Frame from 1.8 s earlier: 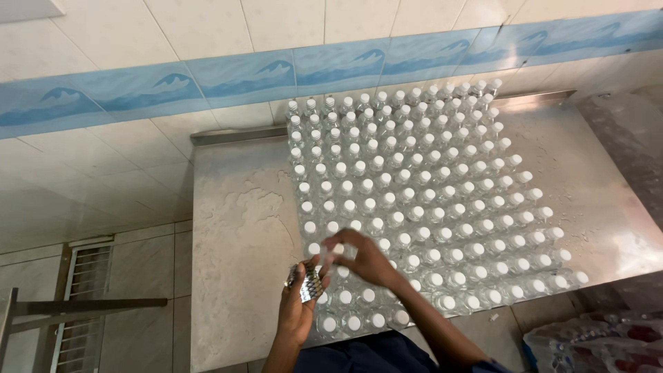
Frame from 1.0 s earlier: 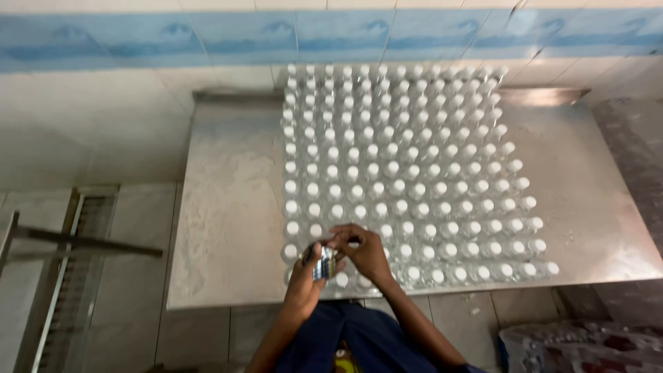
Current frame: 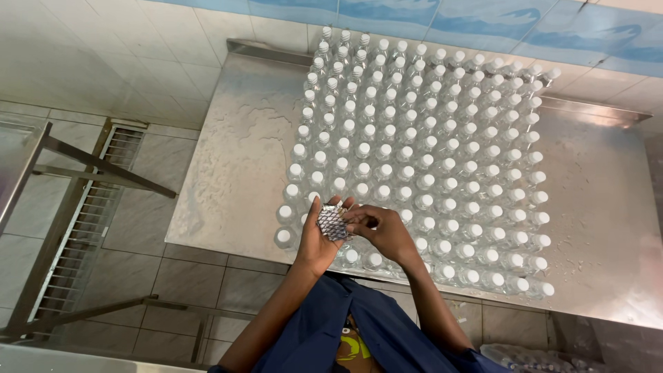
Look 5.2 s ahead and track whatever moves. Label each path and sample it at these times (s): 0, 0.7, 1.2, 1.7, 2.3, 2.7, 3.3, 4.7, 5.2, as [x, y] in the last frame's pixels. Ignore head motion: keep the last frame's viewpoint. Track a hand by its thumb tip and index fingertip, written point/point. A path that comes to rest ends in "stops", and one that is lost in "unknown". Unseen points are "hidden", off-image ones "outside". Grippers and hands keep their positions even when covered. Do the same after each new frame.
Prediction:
bunch of shiny printed plastic seals: [331, 223] [332, 217] [328, 218] [310, 215] [276, 221] [281, 216] [282, 215] [314, 219] [316, 226]
clear plastic cap seal: hidden hidden [339, 196] [359, 134] [352, 98] [354, 107] stops
left hand: [315, 198]/[337, 197] [327, 203]/[335, 194] [325, 205]/[331, 199] [304, 201]/[314, 196] [266, 209]/[274, 206] [272, 202]/[281, 199] [272, 202]/[281, 198] [310, 202]/[317, 195] [313, 208]/[321, 201]
right hand: [346, 231]/[346, 217] [342, 211]/[340, 193] [333, 201]/[337, 183] [358, 131]/[364, 130] [350, 95]/[352, 94] [355, 105]/[357, 106] [350, 115]/[348, 102] [317, 213]/[321, 199] [320, 215]/[323, 204]

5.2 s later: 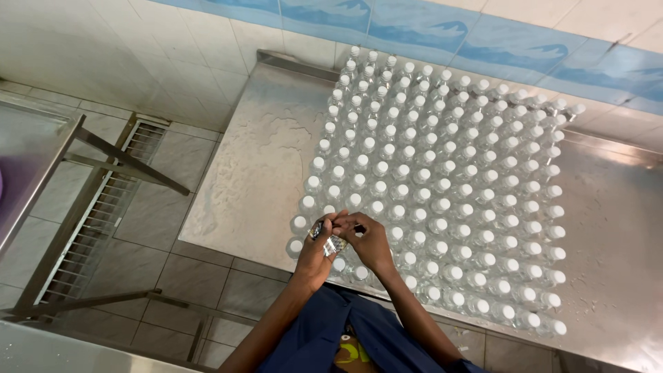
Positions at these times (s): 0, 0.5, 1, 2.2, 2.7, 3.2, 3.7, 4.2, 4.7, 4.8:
bunch of shiny printed plastic seals: [328, 239] [334, 242] [336, 244] [330, 246] [308, 237] [300, 226] stops
clear plastic cap seal: hidden hidden hidden [341, 233] [373, 149] [373, 138] stops
left hand: [327, 221]/[335, 215] [334, 225]/[341, 219] [337, 229]/[343, 223] [338, 238]/[338, 228] [319, 232]/[317, 217] [309, 221]/[308, 209] stops
right hand: [333, 229]/[337, 218] [339, 234]/[341, 223] [346, 235]/[347, 225] [343, 241]/[343, 227] [380, 151]/[377, 149] [375, 138]/[373, 135] [371, 134]/[371, 130] [374, 140]/[372, 134] stops

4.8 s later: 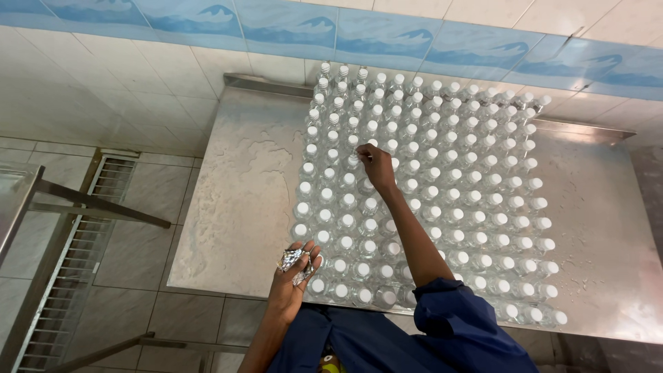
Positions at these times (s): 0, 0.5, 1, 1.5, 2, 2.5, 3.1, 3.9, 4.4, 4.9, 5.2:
bunch of shiny printed plastic seals: [296, 264] [299, 261] [297, 261] [299, 259] [324, 252] [340, 266] [336, 270] [323, 265] [306, 264] [297, 264] [299, 264]
clear plastic cap seal: hidden hidden hidden hidden hidden hidden [345, 250] [336, 247] [352, 182] [353, 161] [351, 161]
left hand: [306, 258]/[301, 244] [309, 255]/[304, 242] [307, 255]/[303, 242] [308, 253]/[304, 240] [328, 240]/[328, 232] [337, 247]/[345, 240] [336, 255]/[338, 248] [324, 252]/[327, 247] [306, 253]/[310, 246] [296, 253]/[300, 245] [298, 252]/[302, 244]
right hand: [361, 156]/[358, 150] [360, 156]/[354, 149] [351, 167]/[351, 153] [355, 172]/[351, 150] [337, 245]/[337, 225] [346, 257]/[351, 250] [348, 260]/[345, 242] [338, 248]/[338, 242] [355, 178]/[354, 172] [354, 158]/[348, 153] [353, 160]/[350, 155]

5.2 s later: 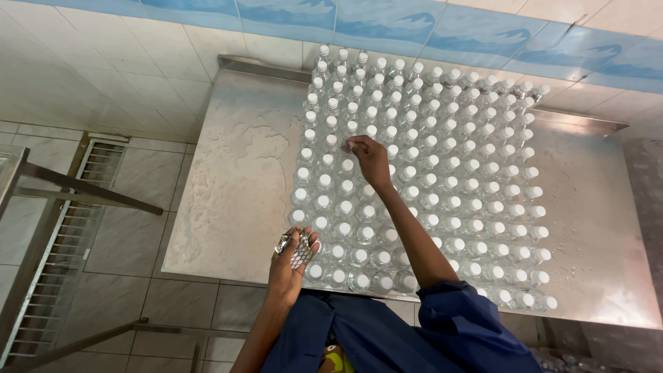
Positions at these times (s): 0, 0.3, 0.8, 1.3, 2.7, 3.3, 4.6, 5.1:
bunch of shiny printed plastic seals: [296, 249] [296, 248] [298, 248] [298, 250] [298, 251] [296, 251] [316, 251] [308, 255]
clear plastic cap seal: [350, 146] [347, 156] [346, 161] [349, 164] [347, 165] [348, 166] [331, 161] [331, 161]
left hand: [296, 236]/[300, 229] [295, 237]/[299, 230] [296, 236]/[300, 230] [297, 238]/[300, 232] [297, 238]/[302, 231] [296, 239]/[300, 232] [319, 238]/[324, 230] [308, 242]/[313, 232]
right hand: [351, 144]/[349, 139] [346, 154]/[344, 151] [345, 157]/[342, 155] [354, 162]/[352, 159] [345, 174]/[351, 161] [346, 172]/[342, 158] [323, 237]/[322, 222] [317, 231]/[316, 213]

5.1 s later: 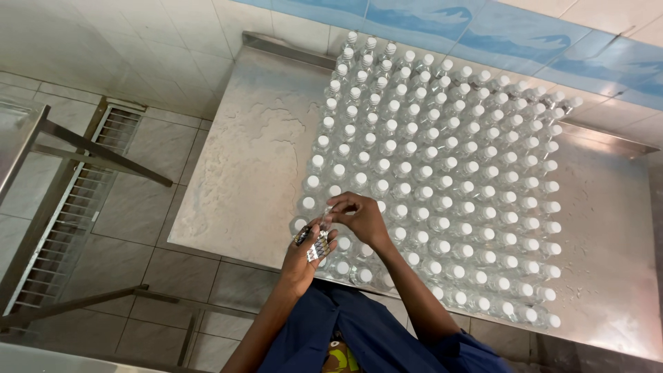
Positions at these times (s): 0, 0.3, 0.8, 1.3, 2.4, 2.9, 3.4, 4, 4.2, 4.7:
bunch of shiny printed plastic seals: [315, 242] [298, 241] [290, 238] [292, 232] [289, 234] [303, 225] [323, 228] [325, 237] stops
clear plastic cap seal: [327, 212] [322, 166] [310, 153] [317, 159] stops
left hand: [317, 229]/[322, 220] [295, 226]/[303, 218] [286, 222]/[294, 216] [288, 217]/[297, 212] [285, 218]/[293, 213] [295, 207]/[304, 203] [316, 206]/[328, 204] [314, 212]/[334, 213] [321, 218]/[333, 215] [325, 222]/[331, 221]
right hand: [327, 219]/[328, 202] [320, 166]/[323, 161] [309, 153]/[309, 148] [321, 157]/[317, 152] [317, 170]/[316, 155] [306, 219]/[309, 204] [325, 227]/[327, 205] [327, 224]/[326, 212] [327, 223]/[329, 206] [331, 229]/[332, 207]

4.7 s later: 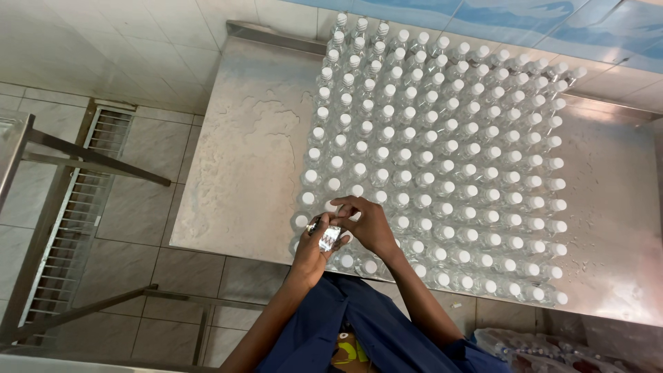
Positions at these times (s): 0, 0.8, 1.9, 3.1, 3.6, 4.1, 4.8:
bunch of shiny printed plastic seals: [326, 235] [298, 231] [297, 232] [318, 232] [314, 232] stops
clear plastic cap seal: [334, 216] [332, 155] [337, 162] stops
clear plastic cap seal: hidden hidden hidden [327, 215] [332, 206] [358, 161] [362, 169]
left hand: [326, 218]/[333, 216] [293, 215]/[303, 210] [291, 215]/[302, 211] [315, 215]/[325, 210] [313, 217]/[321, 213] stops
right hand: [332, 226]/[332, 203] [331, 151]/[331, 149] [336, 170]/[332, 154] [329, 222]/[328, 203] [334, 204]/[334, 198] [355, 160]/[356, 155] [366, 172]/[366, 158]

